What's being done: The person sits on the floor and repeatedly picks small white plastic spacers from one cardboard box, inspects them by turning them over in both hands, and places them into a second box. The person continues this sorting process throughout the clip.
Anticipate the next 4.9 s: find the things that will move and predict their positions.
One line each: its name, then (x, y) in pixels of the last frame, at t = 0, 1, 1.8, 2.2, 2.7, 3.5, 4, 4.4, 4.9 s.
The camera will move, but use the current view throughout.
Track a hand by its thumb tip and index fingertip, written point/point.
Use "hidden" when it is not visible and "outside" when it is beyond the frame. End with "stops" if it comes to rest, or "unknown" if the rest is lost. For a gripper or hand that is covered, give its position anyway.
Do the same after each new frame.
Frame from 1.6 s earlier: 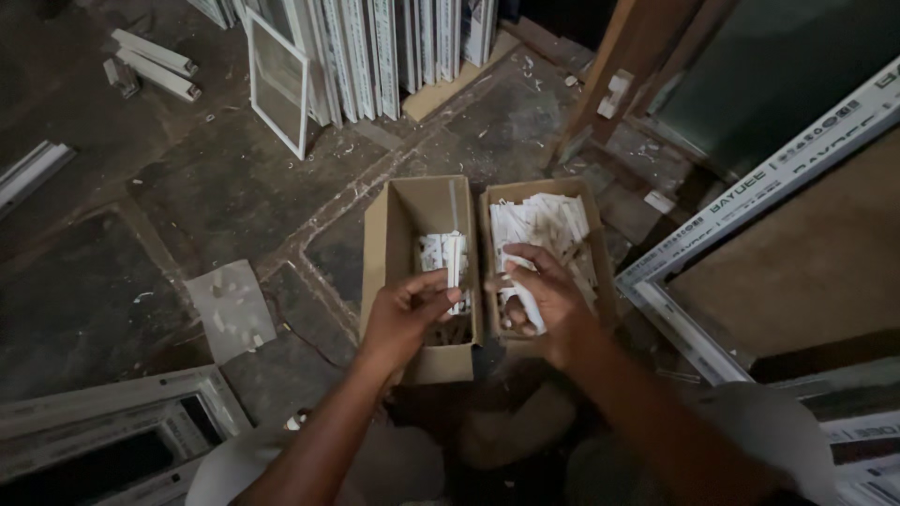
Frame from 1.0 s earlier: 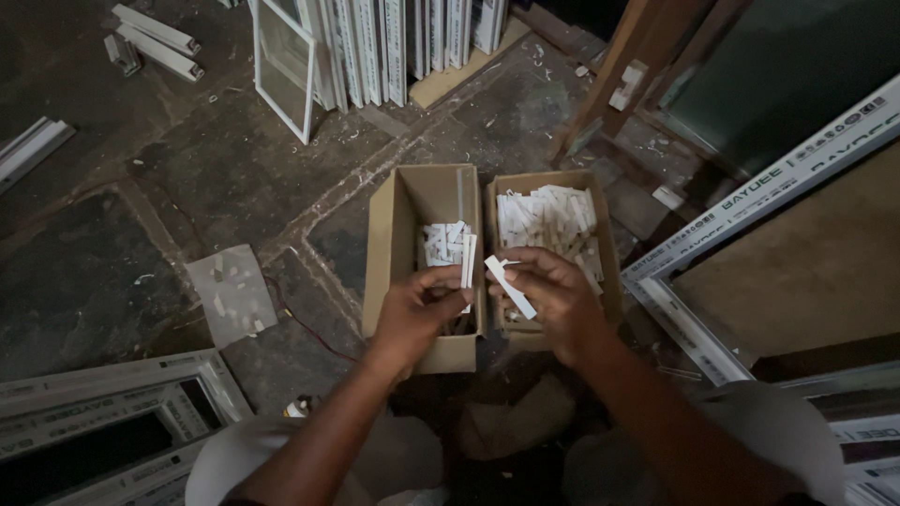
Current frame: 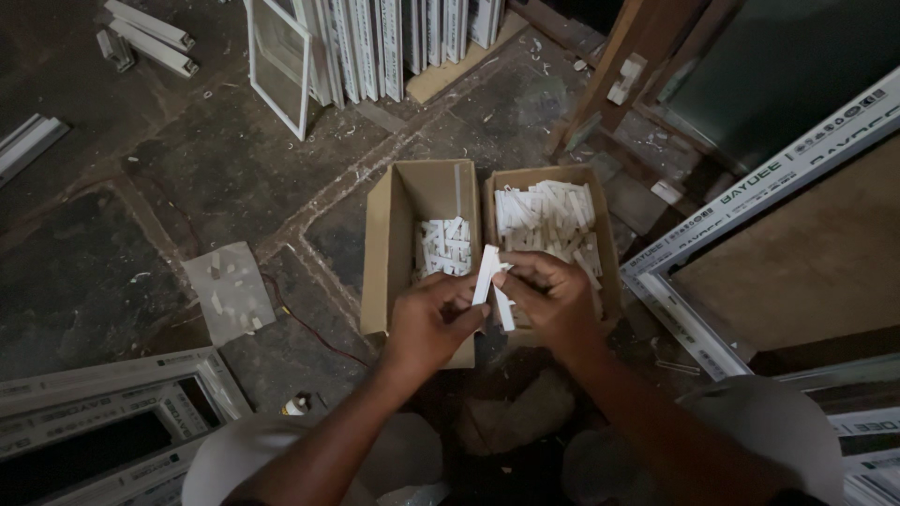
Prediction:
white plastic grooved spacer: (485, 275) (501, 288) (484, 265) (480, 269) (474, 268) (470, 271) stops
white plastic flat spacer: (502, 298) (503, 285) (490, 262) (484, 266) (477, 266) (472, 271) stops
left hand: (482, 311)/(483, 275) (487, 306)/(498, 278) (460, 289)/(464, 270) (455, 290)/(463, 274) (442, 287)/(447, 271) (430, 285)/(434, 265) (431, 287)/(422, 260) (435, 289)/(431, 265) (445, 298)/(442, 272)
right hand: (500, 278)/(500, 258) (515, 270)/(513, 248) (523, 256)/(518, 245) (522, 257)/(511, 245) (511, 260)/(507, 246) (513, 271)/(506, 255) (511, 276)/(515, 259) (513, 275)/(514, 256) (508, 274)/(506, 254)

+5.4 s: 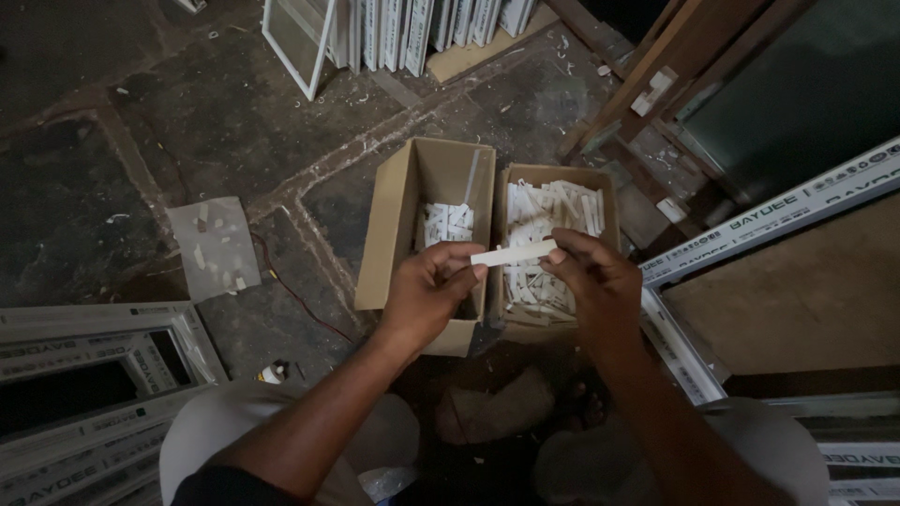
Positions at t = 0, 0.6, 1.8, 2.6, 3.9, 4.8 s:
white plastic grooved spacer: (512, 254) (513, 256) (510, 248) (517, 247) (534, 248) (513, 250)
white plastic flat spacer: (515, 254) (516, 256) (513, 248) (520, 247) (536, 245) (516, 250)
left hand: (482, 272)/(484, 253) (483, 267)/(488, 262) (479, 265)/(478, 232) (484, 267)/(485, 238) (510, 296)/(498, 275) (491, 267)/(486, 230)
right hand: (556, 256)/(555, 236) (557, 254)/(552, 236) (561, 249)/(553, 247) (561, 251)/(555, 234) (524, 280)/(539, 260) (540, 266)/(546, 245)

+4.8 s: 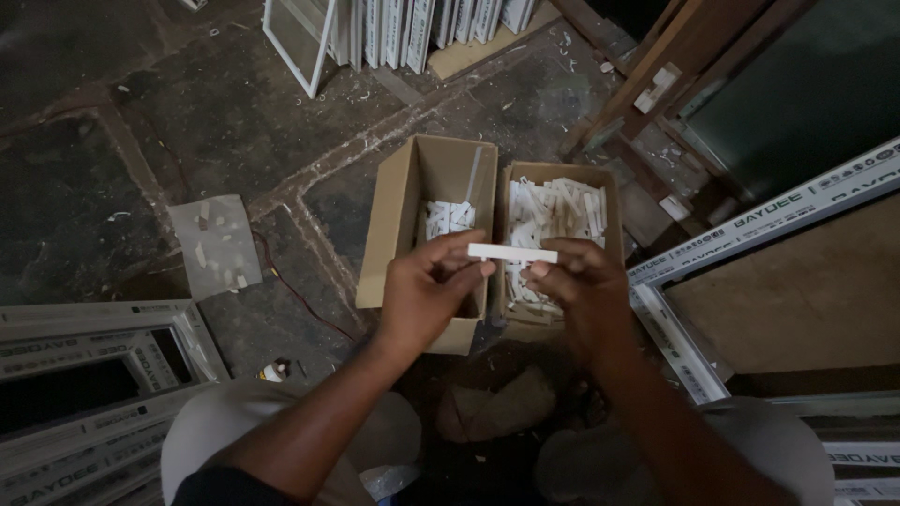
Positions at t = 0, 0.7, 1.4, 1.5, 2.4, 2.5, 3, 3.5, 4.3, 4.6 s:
white plastic grooved spacer: (512, 253) (506, 246) (516, 251) (517, 251) (528, 248) (528, 247) (497, 243) (490, 238) (521, 247) (515, 245)
white plastic flat spacer: (515, 253) (509, 246) (519, 251) (519, 251) (529, 248) (530, 247) (497, 243) (490, 238) (522, 247) (518, 245)
left hand: (489, 270)/(484, 232) (480, 263)/(472, 229) (491, 272)/(484, 240) (491, 270)/(484, 238) (490, 266)/(504, 263) (491, 266)/(505, 263) (499, 281)/(507, 270) (495, 272)/(505, 265) (489, 265)/(503, 262) (482, 264)/(490, 257)
right hand: (539, 268)/(544, 248) (560, 256)/(550, 231) (536, 261)/(535, 246) (536, 262)/(525, 261) (544, 265)/(532, 257) (545, 264)/(531, 257) (542, 262)/(523, 249) (547, 267)/(531, 238) (562, 246)/(559, 241) (563, 248)/(563, 248)

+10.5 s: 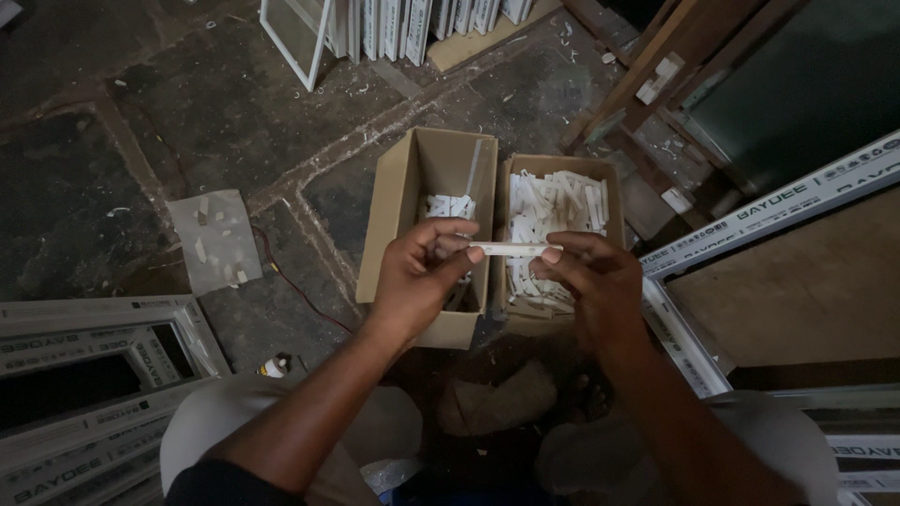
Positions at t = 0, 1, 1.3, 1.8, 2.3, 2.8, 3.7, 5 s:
left hand: (478, 255)/(476, 228) (481, 264)/(482, 233) (479, 258)/(480, 236) (475, 252)/(475, 230) (476, 253)/(473, 235) (482, 259)/(482, 233) (442, 255)/(426, 237) (485, 244)/(474, 229)
right hand: (549, 253)/(551, 236) (556, 242)/(557, 238) (548, 252)/(552, 234) (541, 258)/(545, 239) (544, 256)/(551, 242) (551, 244)/(554, 236) (616, 219)/(612, 215) (551, 286)/(552, 274)

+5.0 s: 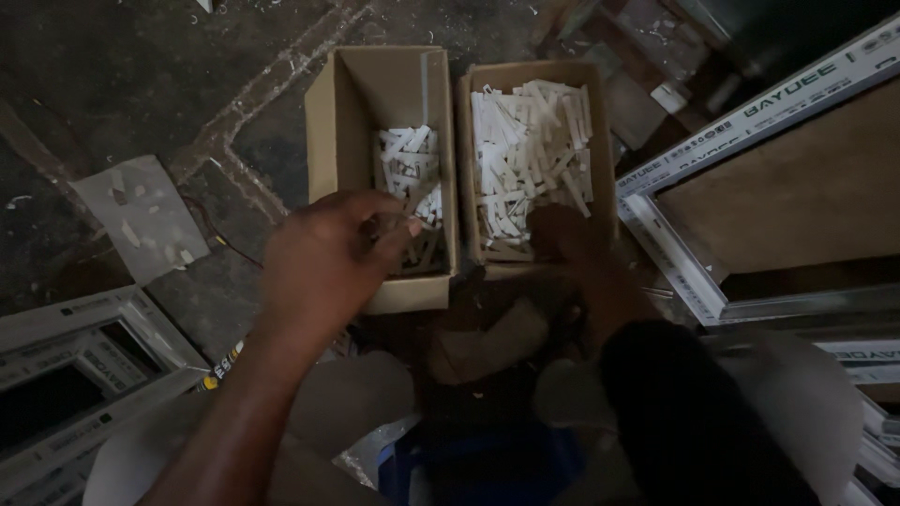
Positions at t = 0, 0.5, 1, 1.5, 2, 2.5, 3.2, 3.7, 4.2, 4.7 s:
cream plastic flat spacer: hidden hidden hidden hidden (559, 100) (459, 227) (521, 218) (501, 242) (575, 182) (534, 205)
white plastic grooved spacer: hidden hidden hidden hidden (667, 107) (559, 248) (512, 288) (507, 287) (468, 242) (445, 235)
left hand: (412, 230)/(397, 209) (398, 225)/(383, 204) (414, 220)/(397, 199) (409, 216)/(387, 197) (389, 273)/(378, 243) (421, 236)/(428, 205) (478, 293)/(454, 269) (499, 322)/(487, 293) (466, 293)/(461, 258) (449, 279)/(444, 255)
right hand: (520, 232)/(520, 217) (582, 132)/(582, 136) (520, 172)/(528, 153) (515, 170)/(534, 159) (609, 119)/(609, 127) (518, 253)/(509, 238) (528, 210)/(500, 220) (515, 232)/(473, 244) (589, 176)/(563, 165) (550, 200)/(565, 174)

